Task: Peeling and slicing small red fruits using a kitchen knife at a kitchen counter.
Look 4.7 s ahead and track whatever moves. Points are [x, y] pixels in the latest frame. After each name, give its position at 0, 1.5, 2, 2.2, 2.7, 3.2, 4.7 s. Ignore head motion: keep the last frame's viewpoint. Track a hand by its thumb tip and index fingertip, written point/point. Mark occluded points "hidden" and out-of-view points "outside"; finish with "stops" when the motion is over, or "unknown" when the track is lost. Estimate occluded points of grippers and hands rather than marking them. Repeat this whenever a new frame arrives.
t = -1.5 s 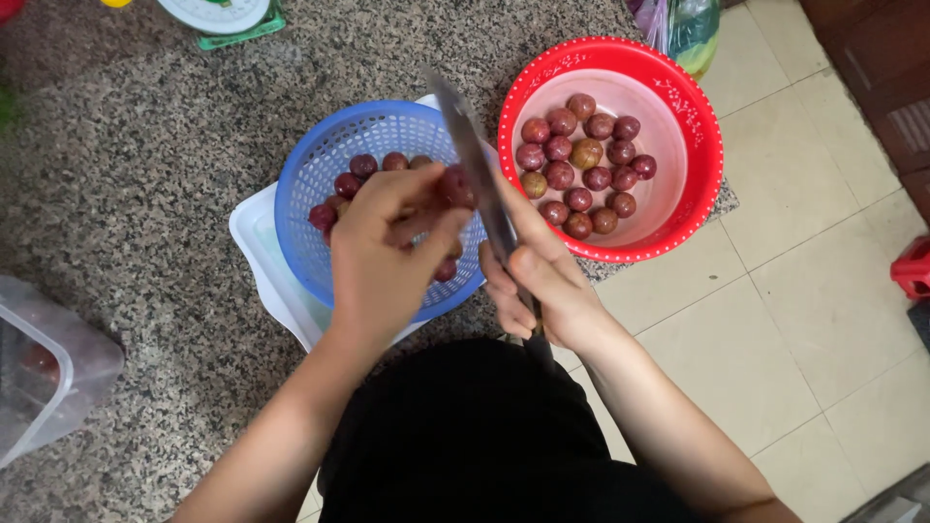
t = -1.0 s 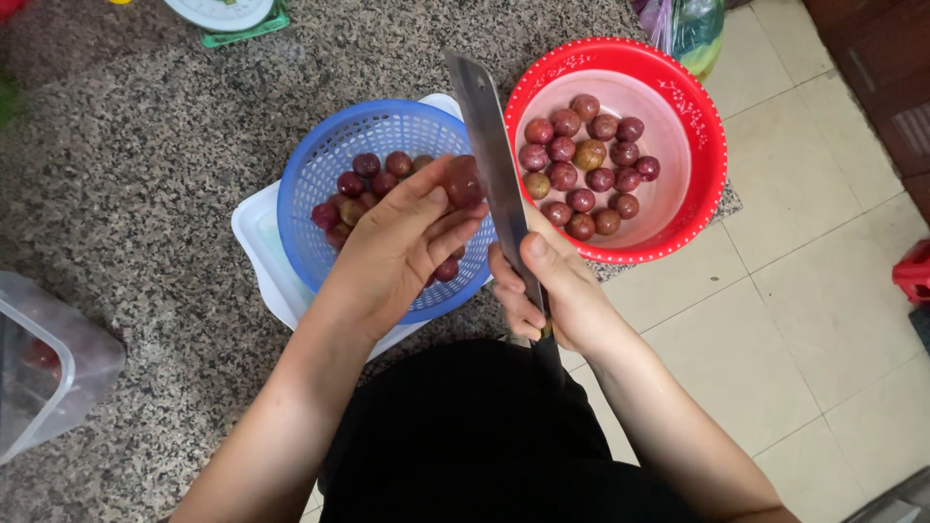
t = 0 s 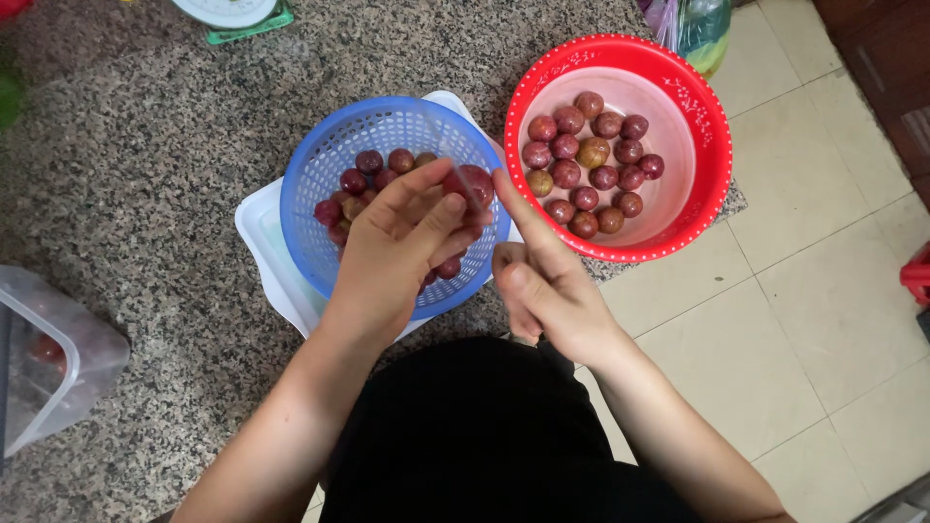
kitchen knife with black handle: [487, 232] [497, 215] [502, 214] [507, 214] [487, 231] [484, 231] [497, 221]
small red plum: [468, 190] [474, 200] [473, 199] [480, 204] [481, 210] [475, 210] [472, 209]
left hand: [449, 204]/[449, 167] [451, 193]/[472, 187] [472, 219]/[462, 186] [485, 226]/[466, 183] [446, 215]/[469, 199] [467, 240]/[456, 191] [450, 235]/[460, 203]
right hand: [509, 269]/[502, 180] [532, 248]/[501, 173] [534, 237]/[496, 178] [544, 234]/[499, 184] [513, 278]/[508, 186] [511, 274]/[493, 181] [534, 244]/[484, 191]

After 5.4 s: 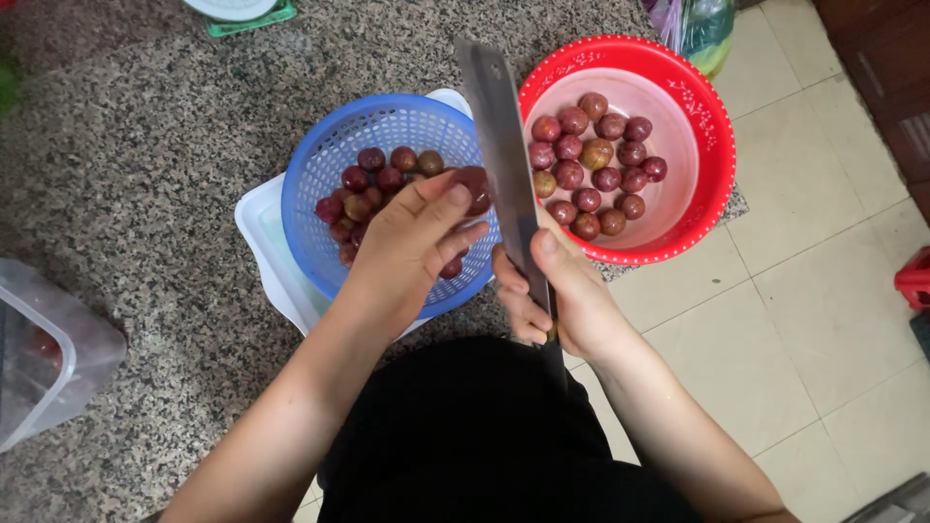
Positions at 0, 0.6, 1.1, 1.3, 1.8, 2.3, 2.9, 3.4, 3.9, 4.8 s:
kitchen knife with black handle: [516, 211] [521, 207] [479, 229] [475, 234] [481, 236] [487, 235] [492, 230] [483, 243] [486, 238] [517, 218]
small red plum: [471, 190] [480, 192] [476, 190] [473, 193] [476, 199] [485, 209] [484, 210] [482, 210] [482, 201] [480, 195]
left hand: [454, 194]/[467, 181] [466, 202]/[480, 179] [450, 198]/[476, 195] [454, 205]/[471, 198] [453, 208]/[477, 194] [477, 239]/[469, 202] [478, 243]/[464, 205] [450, 223]/[468, 213] [469, 234]/[461, 197] [471, 223]/[474, 195]
right hand: [551, 230]/[494, 215] [552, 218]/[496, 189] [492, 278]/[510, 178] [493, 283]/[506, 182] [504, 284]/[506, 188] [520, 274]/[507, 190] [526, 277]/[504, 191] [514, 306]/[511, 190] [510, 290]/[506, 187] [554, 210]/[528, 281]

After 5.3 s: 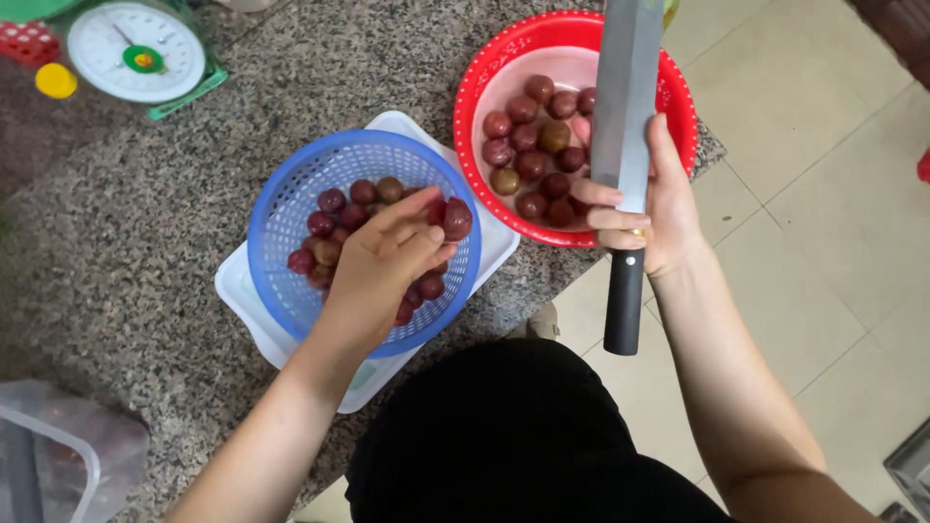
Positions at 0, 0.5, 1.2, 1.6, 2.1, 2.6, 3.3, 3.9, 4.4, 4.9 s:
kitchen knife with black handle: [625, 167] [565, 176] [527, 203] [514, 224] [508, 223] [498, 220] [512, 161] stops
small red plum: [452, 219] [469, 214] [484, 215] [480, 256] [469, 240] [441, 234] [400, 246] [415, 253] [421, 255] [424, 250]
left hand: [433, 234]/[436, 194] [456, 225]/[455, 198] [489, 238]/[478, 185] [488, 280]/[494, 197] [483, 255]/[478, 221] [457, 248]/[443, 215] [420, 257]/[401, 230] [433, 266]/[417, 235] [434, 276]/[395, 216] [438, 271]/[377, 205]
right hand: [661, 114]/[582, 126] [565, 182]/[564, 143] [530, 231]/[533, 171] [508, 255]/[525, 176] [498, 261]/[530, 173] [488, 253]/[514, 164] [490, 176]/[518, 124] [442, 246]/[438, 228] [454, 268]/[441, 256] [439, 262]/[429, 224]

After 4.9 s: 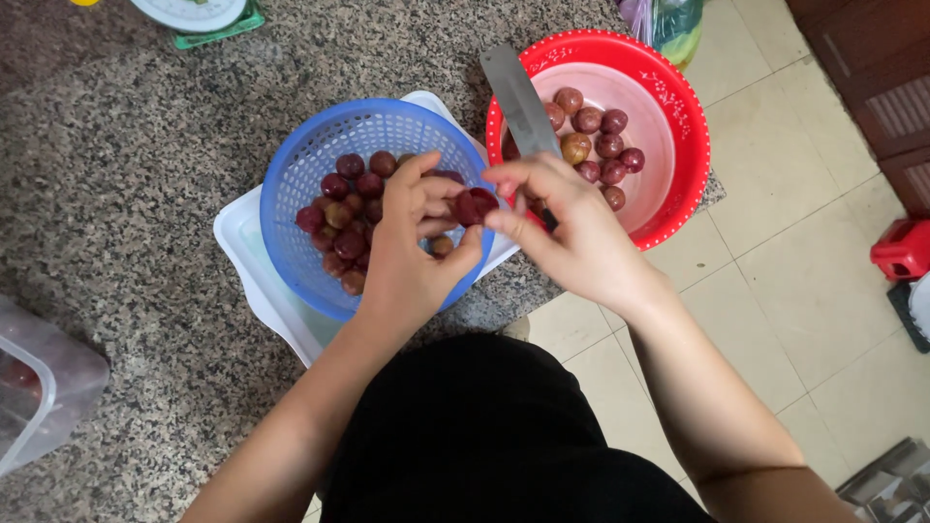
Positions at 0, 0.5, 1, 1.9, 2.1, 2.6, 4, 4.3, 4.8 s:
small red plum: [475, 208] [500, 206] [537, 198] [658, 66] [645, 61] hidden [557, 100] stops
left hand: [480, 234]/[433, 156] [489, 241]/[452, 158] [499, 247]/[456, 158] [438, 214]/[423, 171] [419, 212]/[405, 172] [418, 218]/[407, 184] [369, 184]/[373, 182] [369, 183]/[379, 178] [430, 220]/[425, 183]
right hand: [492, 220]/[489, 181] [499, 243]/[496, 193] [505, 254]/[500, 192] [628, 90]/[652, 72] [606, 90]/[624, 73] [604, 78]/[615, 91] [540, 209]/[575, 165] [536, 213]/[563, 175] [521, 180]/[547, 139]

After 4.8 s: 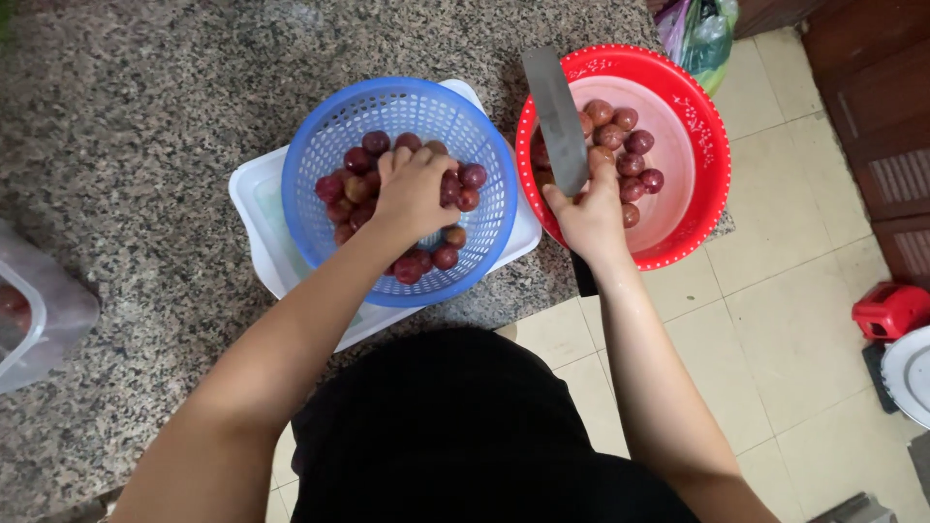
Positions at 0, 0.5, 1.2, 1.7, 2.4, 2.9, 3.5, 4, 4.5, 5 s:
kitchen knife with black handle: [568, 163] [584, 161] [499, 204] [492, 205] [506, 204] [516, 193] [507, 206] [513, 201] [498, 205] [512, 203]
small reddish-brown plum: hidden [458, 165] [487, 159] [486, 161] [497, 161] [506, 150] [501, 154] stops
left hand: [454, 211]/[454, 173] [435, 149]/[460, 159] [473, 171]/[483, 145] [474, 176]/[478, 152] [485, 189]/[474, 138] [494, 177]/[489, 127] [486, 179]/[481, 132] [495, 189]/[485, 139] [482, 185]/[488, 159] [490, 191]/[479, 140]
right hand: [552, 185]/[582, 148] [539, 192]/[575, 136] [502, 228]/[522, 153] [494, 234]/[515, 152] [518, 227]/[523, 150] [533, 232]/[540, 141] [521, 242]/[534, 148] [526, 237]/[530, 147] [516, 260]/[533, 153] [534, 258]/[530, 147]

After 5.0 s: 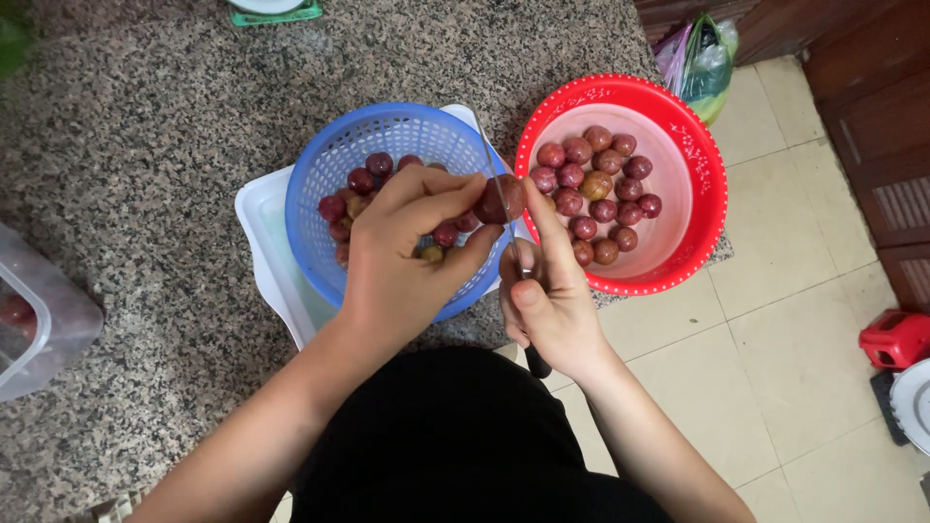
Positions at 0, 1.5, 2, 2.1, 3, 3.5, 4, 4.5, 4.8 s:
kitchen knife with black handle: [513, 235] [500, 234] [495, 240] [494, 241] [498, 237] [494, 241] [498, 238] [510, 237] [517, 234]
left hand: [491, 229]/[480, 183] [451, 181]/[496, 195] [469, 212]/[491, 226] [469, 216]/[492, 232] [482, 233]/[493, 172] [471, 213]/[496, 197] [485, 227]/[492, 197] [487, 230]/[481, 179] [495, 233]/[483, 174]
right hand: [531, 295]/[529, 187] [517, 288]/[522, 192] [510, 294]/[527, 190] [507, 295]/[524, 193] [516, 295]/[523, 193] [518, 304]/[529, 199] [518, 302]/[531, 195] [532, 299]/[524, 192] [537, 290]/[529, 188]

